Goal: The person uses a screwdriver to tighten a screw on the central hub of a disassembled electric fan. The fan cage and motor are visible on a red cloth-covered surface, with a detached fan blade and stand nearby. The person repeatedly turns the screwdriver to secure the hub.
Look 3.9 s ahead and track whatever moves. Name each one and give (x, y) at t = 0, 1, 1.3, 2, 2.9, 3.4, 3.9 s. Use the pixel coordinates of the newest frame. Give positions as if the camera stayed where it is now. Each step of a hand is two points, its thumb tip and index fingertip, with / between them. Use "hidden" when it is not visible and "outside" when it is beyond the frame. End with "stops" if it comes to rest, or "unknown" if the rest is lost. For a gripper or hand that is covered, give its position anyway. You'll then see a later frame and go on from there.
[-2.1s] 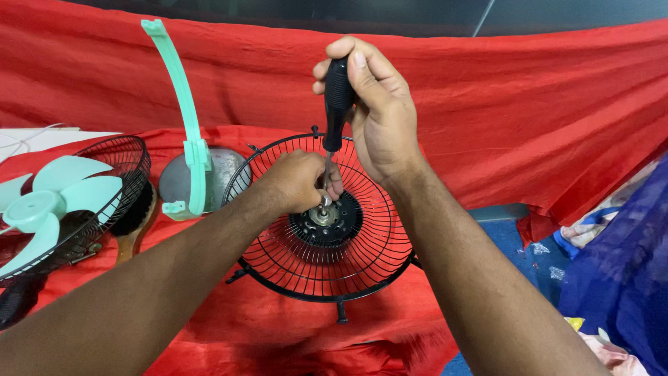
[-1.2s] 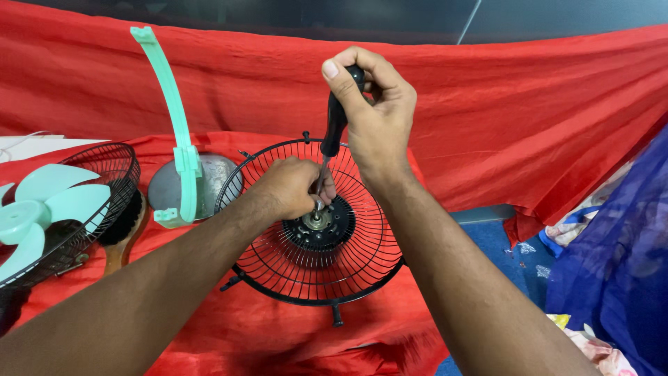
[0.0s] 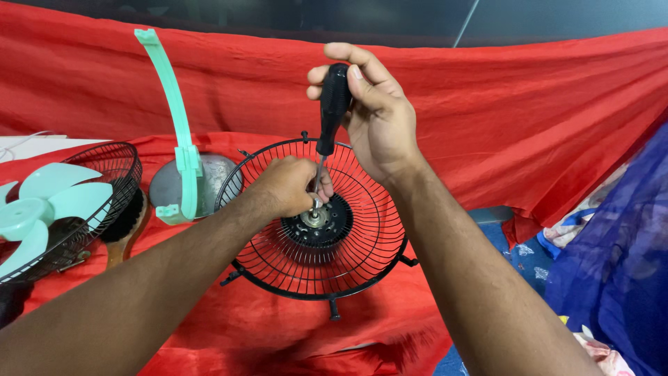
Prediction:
right hand: (354, 67)/(330, 52) (330, 65)/(333, 65) (308, 78)/(314, 72) (321, 66)/(315, 65) (334, 62)/(329, 52) (310, 72)/(313, 61) (348, 60)/(322, 56)

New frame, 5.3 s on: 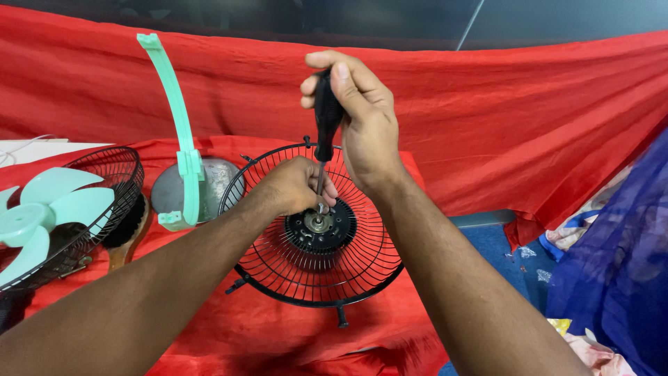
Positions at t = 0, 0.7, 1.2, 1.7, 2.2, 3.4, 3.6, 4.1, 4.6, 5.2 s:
right hand: (343, 67)/(315, 65) (348, 70)/(321, 67) (330, 72)/(335, 61) (328, 72)/(324, 68) (364, 65)/(332, 62) (332, 72)/(314, 66) (361, 62)/(328, 65) (332, 75)/(318, 69) (341, 67)/(330, 71) (371, 62)/(342, 70)

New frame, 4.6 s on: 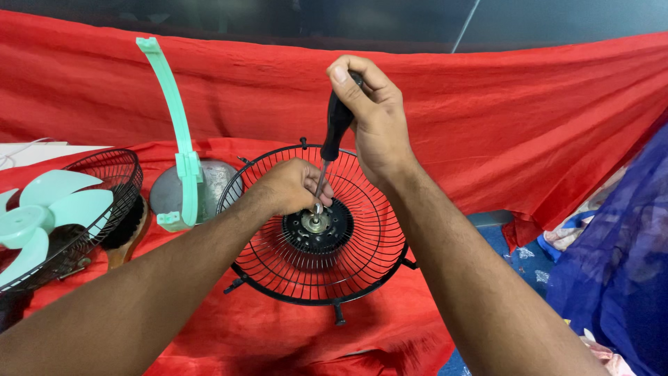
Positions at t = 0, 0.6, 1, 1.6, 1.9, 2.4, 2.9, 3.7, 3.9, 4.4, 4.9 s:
right hand: (338, 69)/(327, 72) (366, 64)/(339, 72) (345, 70)/(328, 69) (324, 72)/(322, 73) (344, 65)/(316, 59) (317, 76)/(316, 67) (343, 77)/(325, 59) (330, 87)/(320, 59) (346, 82)/(328, 61) (332, 84)/(321, 68) (329, 75)/(320, 65)

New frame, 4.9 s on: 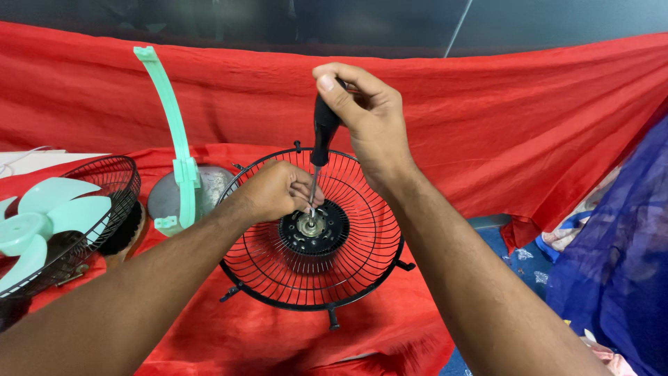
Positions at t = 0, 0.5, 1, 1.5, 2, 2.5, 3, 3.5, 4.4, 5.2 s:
left hand: (308, 211)/(318, 204) (306, 207)/(321, 201) (309, 204)/(318, 199) (306, 200)/(321, 198) (311, 198)/(321, 200) (315, 202)/(319, 200) (305, 201)/(321, 196) (307, 198)/(320, 196) (311, 199)/(316, 196) (310, 209)/(323, 199)
right hand: (323, 81)/(314, 71) (343, 83)/(313, 78) (317, 84)/(313, 71) (334, 82)/(310, 69) (318, 88)/(306, 74) (329, 75)/(317, 72) (333, 86)/(322, 74) (321, 89)/(319, 73) (338, 84)/(332, 73) (333, 86)/(328, 73)

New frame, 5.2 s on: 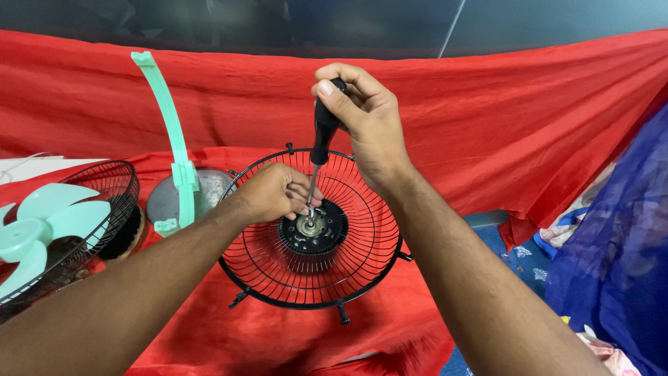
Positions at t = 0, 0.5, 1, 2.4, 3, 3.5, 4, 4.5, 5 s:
left hand: (306, 210)/(319, 200) (305, 215)/(317, 209) (308, 211)/(314, 202) (307, 210)/(314, 203) (307, 208)/(300, 208) (308, 210)/(309, 203) (306, 210)/(316, 201) (302, 214)/(307, 206) (302, 212)/(304, 205)
right hand: (326, 87)/(321, 74) (308, 102)/(310, 80) (342, 87)/(325, 74) (330, 85)/(305, 74) (319, 90)/(317, 74) (336, 83)/(311, 81) (308, 89)/(294, 84) (328, 79)/(301, 83) (318, 93)/(310, 80)

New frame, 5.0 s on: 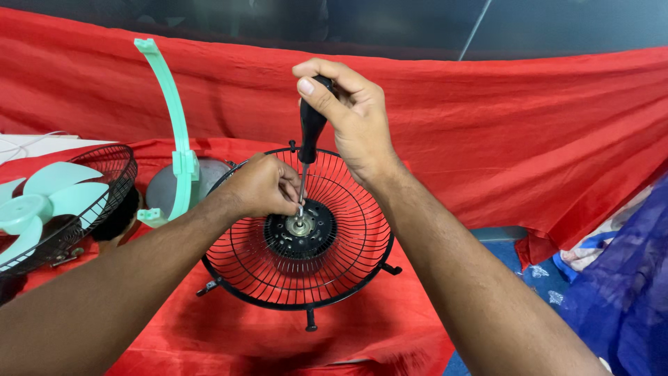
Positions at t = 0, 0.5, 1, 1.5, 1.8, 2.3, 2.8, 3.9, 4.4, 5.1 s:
black-handled screwdriver: (309, 145) (307, 148) (310, 147) (315, 148) (315, 148) (314, 145) (315, 146) (307, 150) (298, 156) (303, 151)
left hand: (294, 208)/(297, 201) (296, 212)/(294, 204) (300, 213)/(294, 204) (295, 214)/(307, 203) (298, 213)/(305, 203) (295, 209)/(300, 204) (293, 213)/(307, 203) (291, 208)/(314, 164) (297, 213)/(289, 212) (296, 207)/(302, 206)
right hand: (306, 87)/(299, 73) (299, 85)/(296, 80) (324, 83)/(305, 65) (311, 92)/(311, 78) (311, 89)/(310, 74) (336, 80)/(313, 64) (322, 84)/(315, 73) (290, 108)/(291, 77) (284, 117)/(278, 86) (296, 98)/(301, 84)

